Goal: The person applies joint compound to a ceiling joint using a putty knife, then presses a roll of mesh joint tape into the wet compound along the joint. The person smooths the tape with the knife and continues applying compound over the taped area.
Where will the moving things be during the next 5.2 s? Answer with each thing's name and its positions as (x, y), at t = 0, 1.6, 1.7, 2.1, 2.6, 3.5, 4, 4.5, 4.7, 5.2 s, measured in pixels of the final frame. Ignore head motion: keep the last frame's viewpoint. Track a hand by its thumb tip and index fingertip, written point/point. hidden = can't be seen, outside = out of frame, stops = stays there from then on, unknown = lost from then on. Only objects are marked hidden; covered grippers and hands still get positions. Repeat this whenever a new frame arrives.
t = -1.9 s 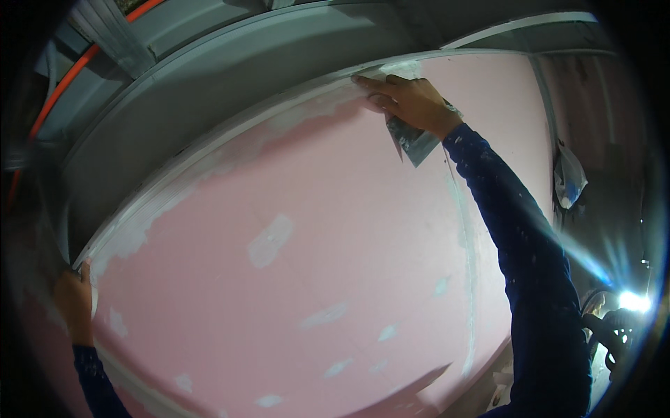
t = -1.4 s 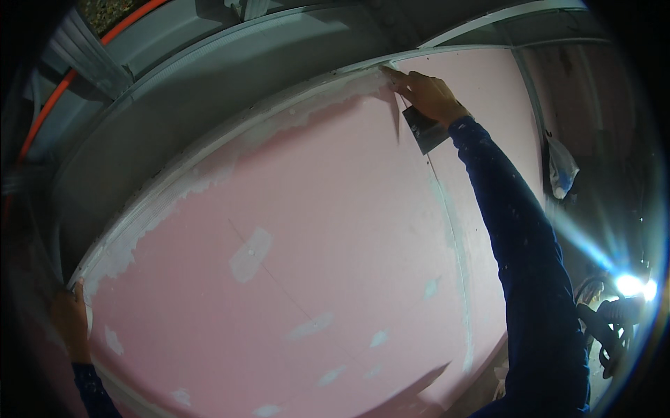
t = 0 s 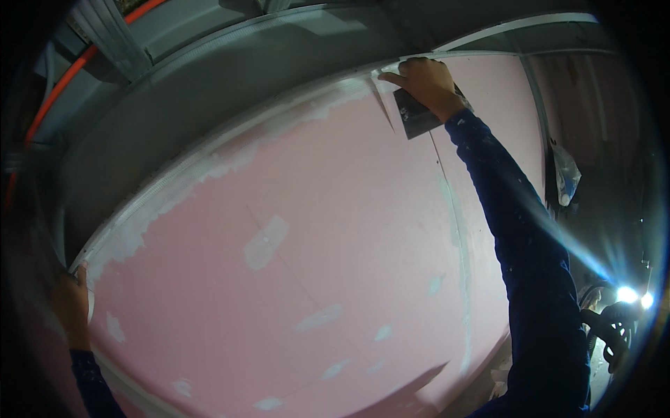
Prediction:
dark metal putty knife: (419, 115) (397, 114) (394, 117) (371, 134) (242, 188) (273, 181) (338, 243) (387, 350) (400, 377) (160, 285)
left hand: (81, 264)/(71, 287) (84, 266)/(71, 287) (84, 266)/(71, 287) (86, 261)/(74, 284) (88, 257)/(78, 281) (87, 259)/(77, 281) (86, 259)/(78, 283) (85, 257)/(76, 280) (87, 256)/(77, 280) (90, 255)/(76, 274)
right hand: (383, 78)/(408, 76) (350, 81)/(376, 78) (348, 83)/(374, 80) (321, 98)/(349, 94) (192, 157)/(218, 147) (222, 141)/(257, 135) (297, 191)/(319, 206) (391, 354)/(385, 358) (390, 360)/(377, 357) (157, 289)/(172, 277)

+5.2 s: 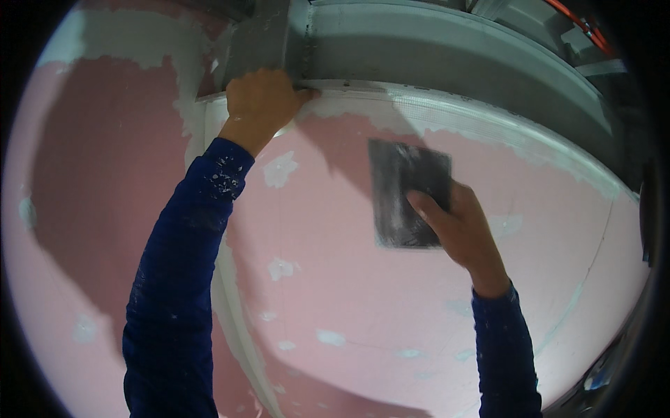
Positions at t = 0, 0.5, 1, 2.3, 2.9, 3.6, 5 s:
dark metal putty knife: (408, 194) (356, 139) (411, 148) (500, 170) (544, 179) (557, 179) (245, 218)
roll of white mesh joint tape: (280, 129) (281, 127) (269, 124) (250, 126) (236, 123) (204, 117) (159, 113)
left hand: (318, 94)/(274, 95) (316, 99)/(271, 97) (308, 99)/(266, 90) (292, 99)/(255, 89) (267, 95)/(230, 90) (224, 93)/(203, 93) (176, 91)/(159, 96)
right hand: (415, 200)/(419, 196) (360, 131)/(369, 136) (416, 140)/(422, 156) (508, 163)/(504, 173) (553, 175)/(548, 177) (564, 171)/(563, 177) (251, 176)/(273, 183)

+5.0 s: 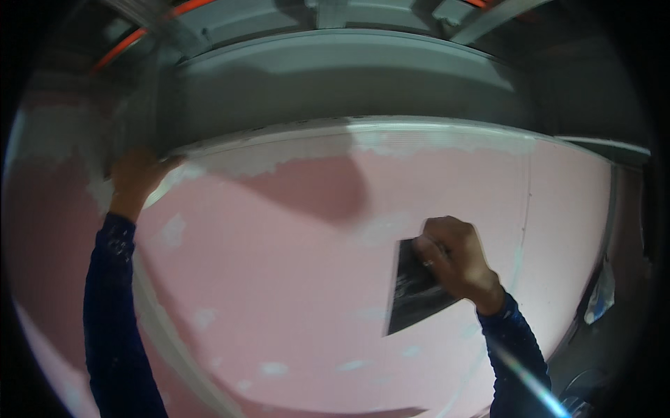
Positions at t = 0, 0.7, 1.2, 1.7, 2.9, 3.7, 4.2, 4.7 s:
dark metal putty knife: (419, 284) (192, 234) (190, 243) (188, 243) (180, 242) stops
roll of white mesh joint tape: (158, 192) (153, 194) (143, 204) (131, 211) (84, 227) (101, 244) (115, 292) (107, 311)
left hand: (182, 161)/(149, 168) (169, 163)/(144, 171) (142, 212)/(138, 197) (131, 223)/(124, 196) (87, 212)/(75, 208) (101, 228)/(90, 235) (111, 293)/(108, 290) (104, 295)/(97, 317)
right hand: (419, 248)/(428, 248) (168, 219)/(186, 195) (167, 226)/(182, 199) (165, 224)/(185, 199) (160, 221)/(180, 200) stops

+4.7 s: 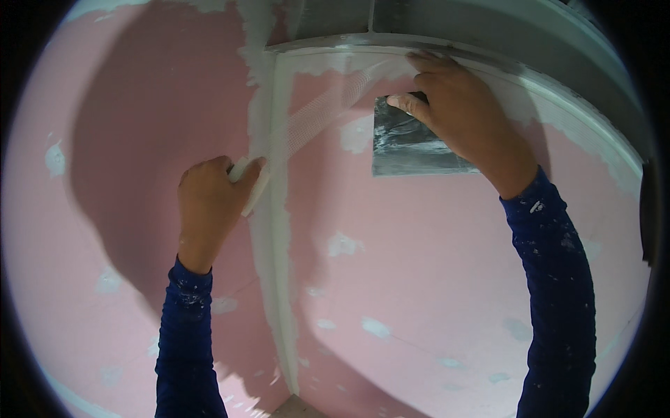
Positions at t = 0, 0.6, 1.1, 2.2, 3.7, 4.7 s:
dark metal putty knife: (410, 141) (414, 140) (414, 137) (352, 162) (342, 256) (391, 397)
roll of white mesh joint tape: (250, 186) (305, 221) (293, 191) (326, 181) (273, 269) (379, 364)
left hand: (257, 167)/(231, 189) (288, 202)/(287, 215) (280, 173)/(280, 186) (304, 153)/(309, 173) (254, 237)/(258, 246) (300, 130)/(292, 83)
right hand: (396, 101)/(427, 91) (394, 99)/(418, 85) (389, 100)/(420, 80) (364, 152)/(367, 137) (373, 251)/(370, 243) (377, 362)/(371, 344)

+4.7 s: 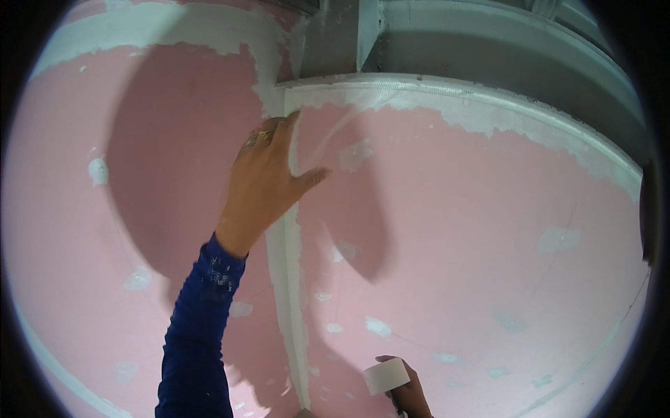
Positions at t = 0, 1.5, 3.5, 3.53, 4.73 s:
dark metal putty knife: (398, 405) (400, 412) (390, 413) (391, 414) (344, 185)
roll of white mesh joint tape: (386, 375) (388, 383) hidden hidden (322, 217)
left hand: (304, 167)/(294, 127) (267, 130)/(263, 123) (336, 241)/(307, 174) (337, 236)/(309, 173) (318, 177)/(324, 185)
right hand: (384, 373)/(378, 357) (390, 376)/(381, 365) (384, 398)/(375, 399) (383, 398)/(374, 399) (339, 165)/(346, 163)

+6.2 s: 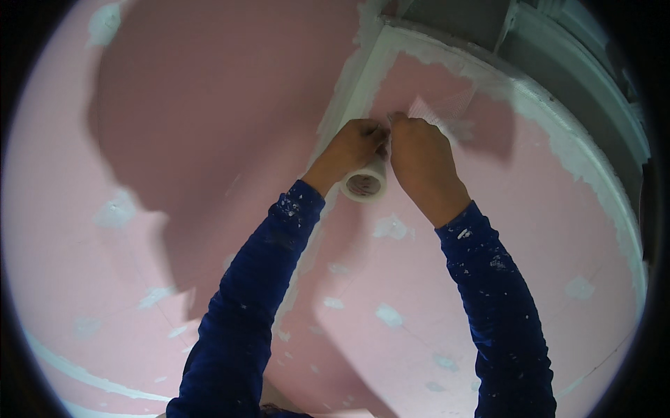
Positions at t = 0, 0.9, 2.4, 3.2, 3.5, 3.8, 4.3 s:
dark metal putty knife: hidden (446, 290) (423, 313) (415, 188) (415, 226) (415, 338) (333, 415)
roll of white mesh joint tape: (363, 180) (307, 280) (319, 220) (331, 222) (317, 178) (294, 291) (331, 378)
left hand: (383, 131)/(384, 143) (344, 260)/(328, 259) (354, 182)/(342, 170) (357, 182)/(351, 175) (371, 131)/(361, 98) (286, 185)/(324, 197) (325, 349)/(323, 337)
right hand: (392, 139)/(397, 133) (460, 267)/(461, 266) (429, 287)/(438, 280) (420, 158)/(430, 153) (421, 205)/(428, 194) (430, 332)/(430, 317) (331, 377)/(335, 351)

